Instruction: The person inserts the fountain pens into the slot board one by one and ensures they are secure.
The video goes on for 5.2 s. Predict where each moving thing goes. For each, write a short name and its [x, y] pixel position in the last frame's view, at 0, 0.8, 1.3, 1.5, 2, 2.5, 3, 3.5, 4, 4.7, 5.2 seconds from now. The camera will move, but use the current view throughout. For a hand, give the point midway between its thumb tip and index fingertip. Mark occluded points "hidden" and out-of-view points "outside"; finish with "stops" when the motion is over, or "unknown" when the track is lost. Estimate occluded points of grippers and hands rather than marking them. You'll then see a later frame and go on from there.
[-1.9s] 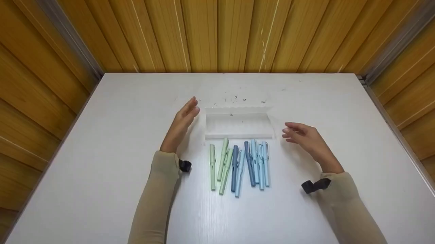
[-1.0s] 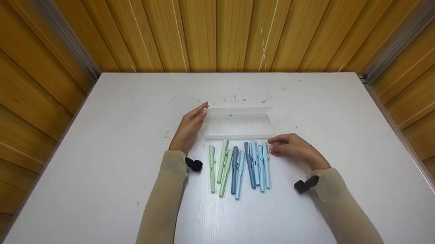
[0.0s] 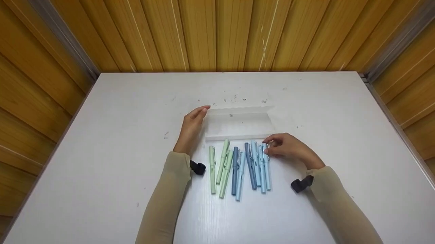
light blue fountain pen: [266, 167] [266, 167] [270, 168] [271, 168] [272, 167] [273, 165] [272, 160] [272, 155] [274, 146] [277, 132] [275, 122]
right hand: [268, 151] [264, 152] [264, 152] [265, 152] [266, 150] [266, 147] [267, 141] [269, 136] [272, 127] [276, 114] [276, 105]

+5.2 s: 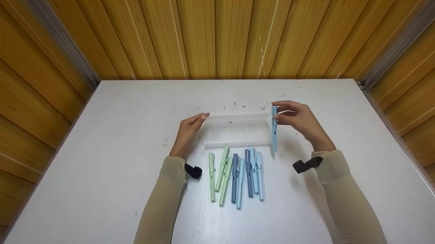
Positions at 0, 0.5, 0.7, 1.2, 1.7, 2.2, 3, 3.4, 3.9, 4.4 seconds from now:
light blue fountain pen: [275, 129] [273, 122] [272, 120] [271, 118] [271, 122] stops
right hand: [276, 112] [276, 105] [278, 104] [277, 103] [275, 107] [273, 108] [273, 108] [273, 107] [275, 107] [281, 108]

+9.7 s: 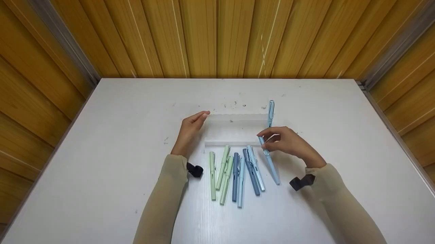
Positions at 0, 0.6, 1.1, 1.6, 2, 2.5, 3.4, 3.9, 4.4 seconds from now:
light blue fountain pen: [270, 161] [267, 149] [266, 138] [266, 128] [266, 122] stops
right hand: [264, 144] [265, 131] [268, 120] [271, 110] [272, 107] [272, 104] [272, 107] stops

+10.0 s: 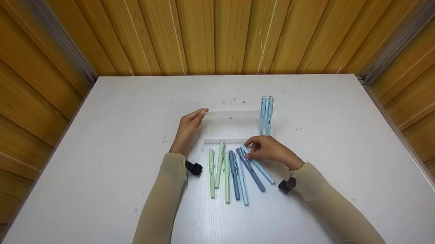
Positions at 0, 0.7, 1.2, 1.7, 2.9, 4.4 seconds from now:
light blue fountain pen: [258, 165] [261, 164] [262, 160] [261, 154] [259, 125] [259, 117]
right hand: [250, 154] [252, 152] [252, 147] [253, 140] [262, 108] [264, 104]

